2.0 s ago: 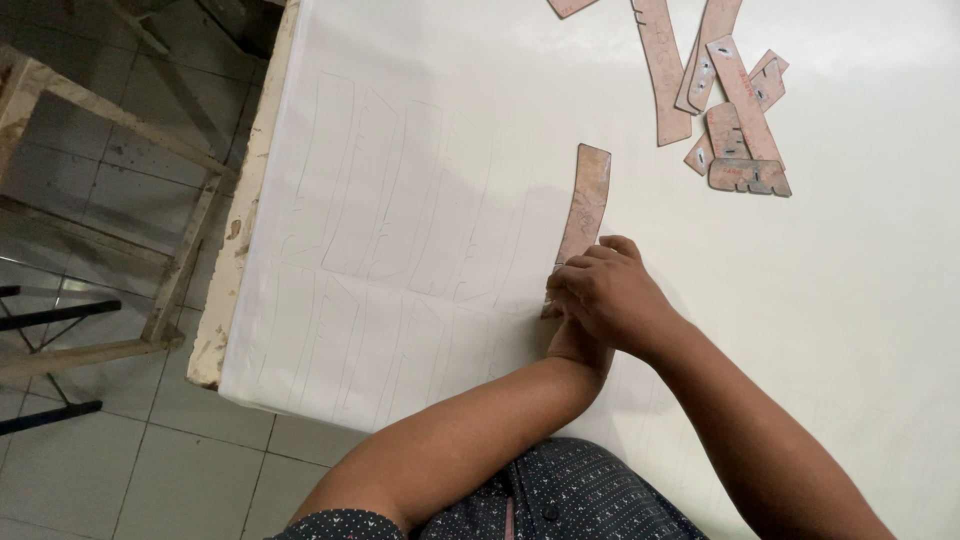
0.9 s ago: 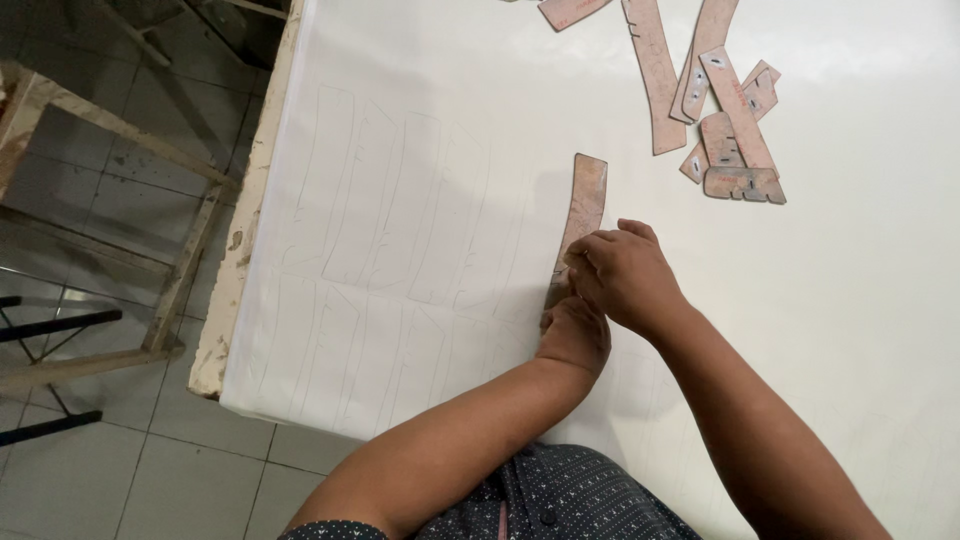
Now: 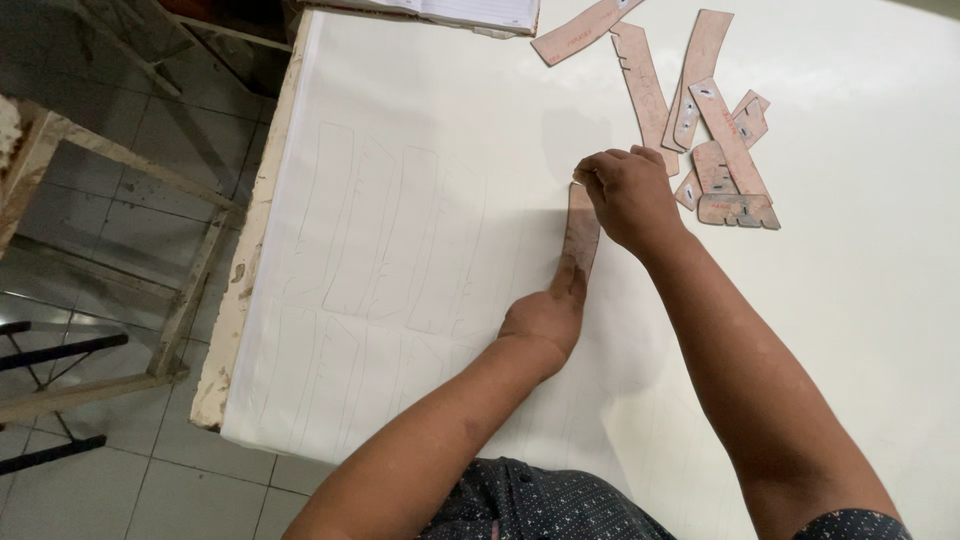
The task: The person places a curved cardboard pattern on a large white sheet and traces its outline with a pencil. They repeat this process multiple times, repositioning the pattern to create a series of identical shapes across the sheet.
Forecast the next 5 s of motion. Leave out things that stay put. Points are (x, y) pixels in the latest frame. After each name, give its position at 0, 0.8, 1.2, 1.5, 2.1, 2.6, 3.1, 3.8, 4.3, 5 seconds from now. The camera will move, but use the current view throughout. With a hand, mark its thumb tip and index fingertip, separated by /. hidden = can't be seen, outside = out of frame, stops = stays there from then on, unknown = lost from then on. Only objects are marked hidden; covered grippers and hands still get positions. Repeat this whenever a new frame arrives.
curved notched cardboard pattern: (578, 255) (575, 275) (576, 278) (578, 277) (607, 297) (616, 290) (632, 326) (636, 289) (624, 295) (622, 298)
thin yellow pencil: (585, 175) (592, 329) (589, 360) (573, 370) (677, 362) hidden hidden (667, 314) (651, 332) (649, 333)
pile of small cardboard patterns: (730, 165) (730, 165) (730, 165) (730, 165) (730, 165) (730, 165) (763, 118) (773, 132) stops
left hand: (557, 311)/(572, 268) (556, 333)/(573, 273) (556, 336)/(573, 275) (559, 327)/(571, 272) (554, 299)/(555, 295) (575, 328)/(564, 319) (592, 305)/(593, 294) (602, 340)/(615, 276) (598, 346)/(611, 288) (597, 347)/(607, 292)
right hand: (582, 173)/(583, 177) (594, 340)/(593, 334) (588, 365)/(585, 359) (581, 366)/(578, 366) (684, 325)/(650, 333) (681, 272)/(695, 243) (655, 176)/(658, 150) (644, 320)/(653, 309) (628, 350)/(638, 312) (625, 351)/(636, 314)

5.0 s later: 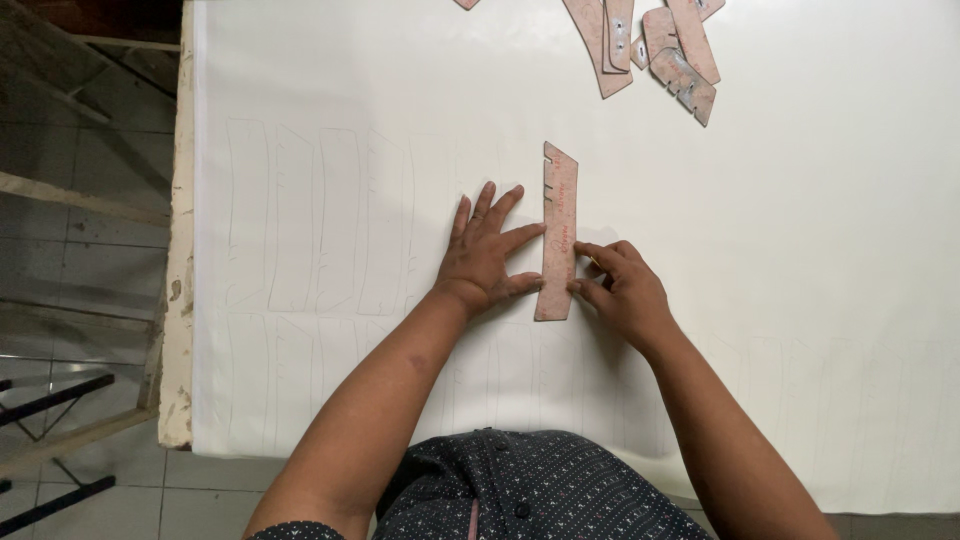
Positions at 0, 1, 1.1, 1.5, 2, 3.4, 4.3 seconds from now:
curved notched cardboard pattern: (559, 234) (560, 231) (560, 230) (561, 232) (557, 233) (558, 209) (559, 207)
thin yellow pencil: (591, 264) (589, 261) (589, 261) (590, 263) (562, 199) (562, 150) (572, 112)
left hand: (542, 287)/(543, 232) (538, 287)/(550, 251) (541, 289)/(550, 252) (544, 288)/(553, 251) (568, 287)/(555, 234) (553, 265)/(561, 241) (543, 266)/(556, 237)
right hand: (571, 286)/(577, 248) (570, 284)/(577, 243) (571, 284)/(577, 243) (574, 285)/(579, 244) (551, 215)/(558, 217) (552, 162)/(554, 162) (560, 120)/(561, 118)

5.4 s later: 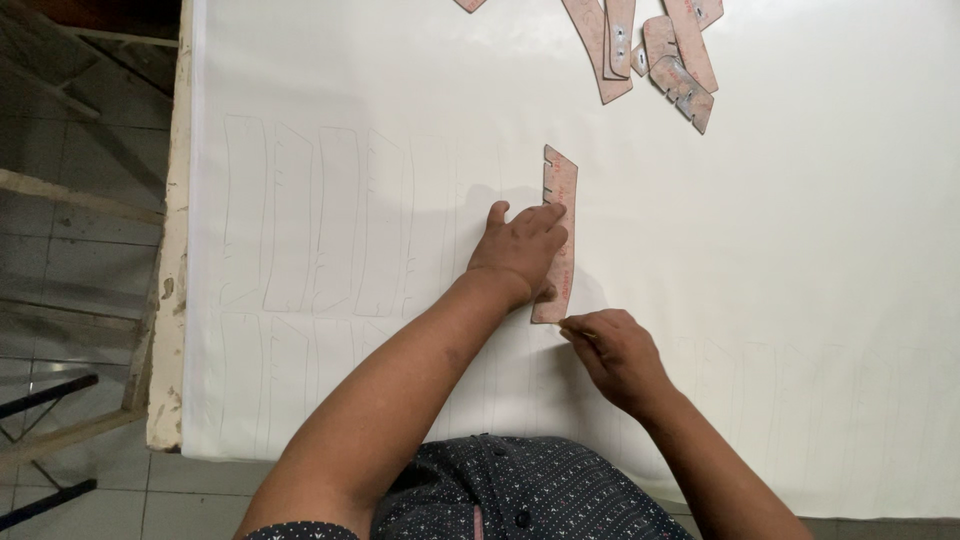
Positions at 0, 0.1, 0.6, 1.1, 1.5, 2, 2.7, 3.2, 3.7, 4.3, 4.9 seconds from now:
curved notched cardboard pattern: (559, 237) (561, 238) (562, 233) (579, 241) (605, 221) (648, 232) (612, 238) stops
thin yellow pencil: (567, 327) (554, 332) (557, 257) hidden hidden hidden (636, 278) (634, 279) hidden hidden hidden
left hand: (547, 296)/(559, 242) (545, 297)/(559, 242) (545, 244)/(557, 251) (520, 241)/(528, 217) (548, 260)/(544, 216) (588, 274)/(575, 214) (588, 301)/(593, 235) (589, 303)/(592, 237) (589, 297)/(591, 234) (588, 295)/(591, 234) (589, 289)/(602, 260)
right hand: (571, 335)/(566, 326) (556, 337)/(552, 328) (559, 262)/(557, 254) (560, 266)/(614, 224) (657, 245)/(660, 237) (634, 300)/(664, 248) (628, 306)/(626, 254) stops

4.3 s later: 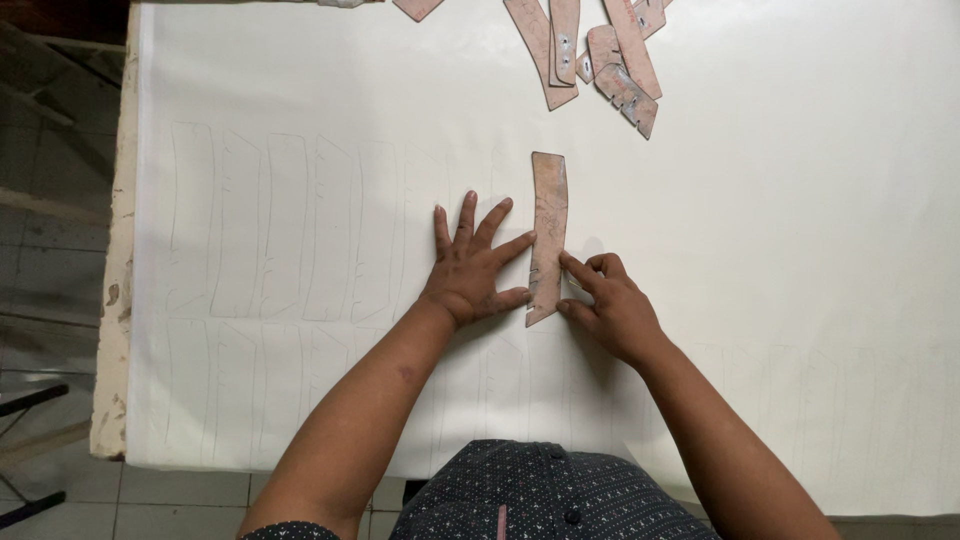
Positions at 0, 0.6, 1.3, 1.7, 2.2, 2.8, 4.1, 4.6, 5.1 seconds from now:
curved notched cardboard pattern: (549, 239) (550, 239) (550, 216) (547, 228) (550, 218) (550, 236) stops
thin yellow pencil: hidden hidden (529, 242) (535, 189) (551, 135) (571, 255) (539, 305) (542, 277) (540, 270)
left hand: (528, 300)/(533, 239) (531, 293)/(544, 265) (559, 318)/(559, 302) (564, 265)/(542, 224) (557, 255)/(550, 225) (531, 280)/(547, 230) (534, 279)/(547, 249) (528, 248)/(540, 260) (534, 249)/(542, 258)
right hand: (562, 306)/(564, 253) (565, 308)/(568, 258) (525, 247)/(532, 250) (528, 195)/(535, 198) (542, 139)/(543, 137) (570, 259)/(574, 257) (543, 310)/(540, 303) (545, 283)/(546, 277) (543, 274)/(543, 272)

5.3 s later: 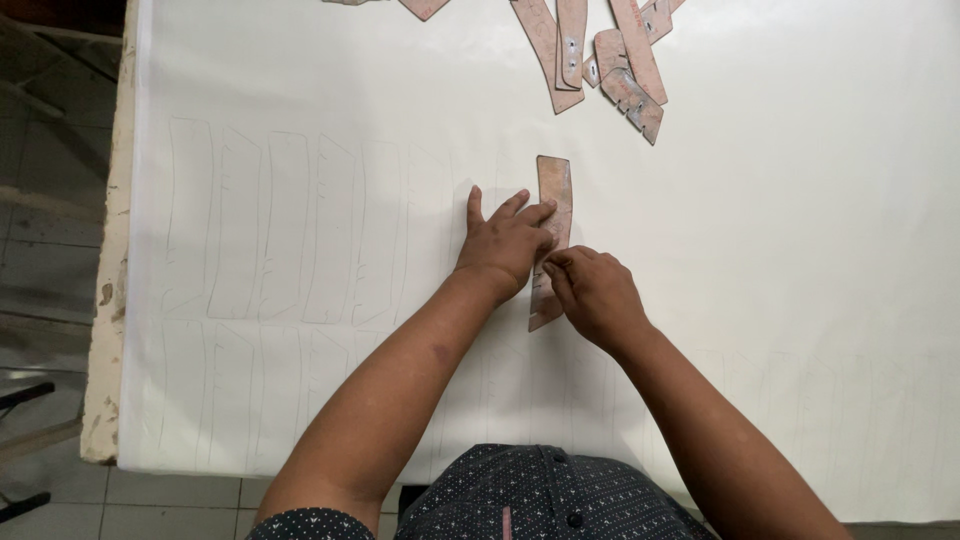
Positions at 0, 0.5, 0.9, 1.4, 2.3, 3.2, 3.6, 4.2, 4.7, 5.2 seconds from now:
curved notched cardboard pattern: (555, 240) (554, 245) (584, 231) (620, 264) (601, 257) (599, 259) (601, 257) (592, 233) (599, 247) (599, 242)
thin yellow pencil: (550, 262) (575, 257) (611, 301) (659, 296) (631, 295) (630, 292) (630, 296) (599, 254) (615, 210) (617, 196)
left hand: (542, 251)/(545, 269) (537, 250)/(557, 247) (576, 284)/(565, 259) (591, 295)/(595, 230) (585, 300)/(587, 238) (582, 303)/(587, 265) (580, 305)/(594, 269) (603, 324)/(602, 305) (620, 281)/(599, 236) (620, 280)/(598, 230)
right hand: (550, 268)/(550, 267) (571, 256)/(568, 258) (606, 307)/(581, 308) (632, 302)/(628, 297) (614, 305)/(616, 278) (611, 309)/(616, 275) (613, 303)/(616, 273) (591, 263)/(591, 263) (607, 213)/(606, 212) (606, 196)/(604, 194)

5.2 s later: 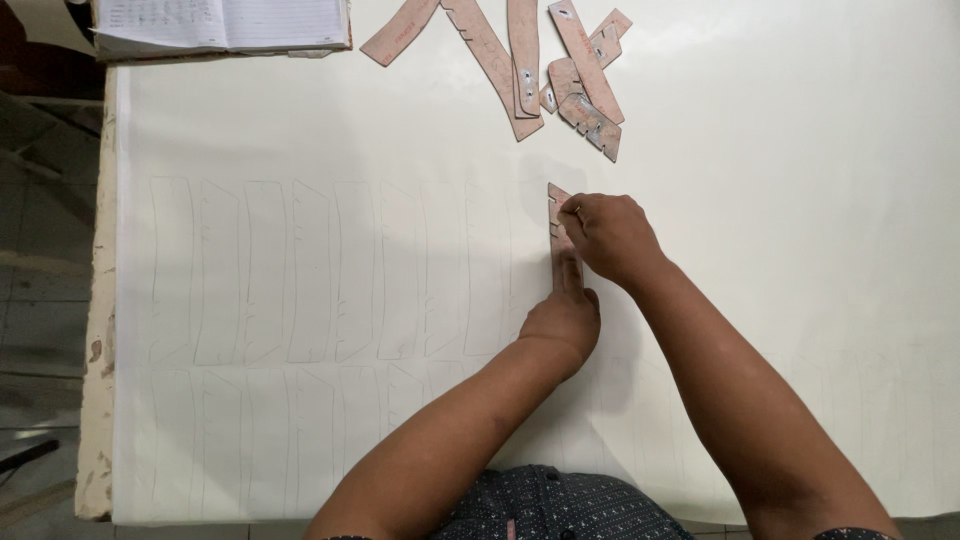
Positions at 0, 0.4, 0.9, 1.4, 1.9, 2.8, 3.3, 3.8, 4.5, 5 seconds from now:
curved notched cardboard pattern: (564, 260) (565, 256) (566, 253) (567, 262) (568, 269) (569, 273) (602, 267) (663, 279) (615, 267) (615, 270)
thin yellow pencil: (576, 214) (570, 189) (569, 167) (601, 201) (592, 356) (570, 296) (630, 325) (704, 320) (643, 303) (646, 313)
left hand: (586, 295)/(563, 248) (583, 294)/(557, 241) (574, 309)/(573, 301) (566, 305)/(571, 283) (559, 320)/(568, 285) (548, 285)/(563, 280) (596, 316)/(591, 309) (528, 248)/(552, 202) (600, 335)/(598, 263) (603, 339)/(598, 266)
right hand: (565, 215)/(564, 213) (560, 192)/(560, 188) (558, 170)/(559, 168) (592, 204)/(593, 201) (596, 365)/(595, 359) (575, 303)/(575, 298) (628, 326)/(604, 326) (676, 327)/(669, 325) (630, 313)/(634, 297) (631, 335)/(627, 297)

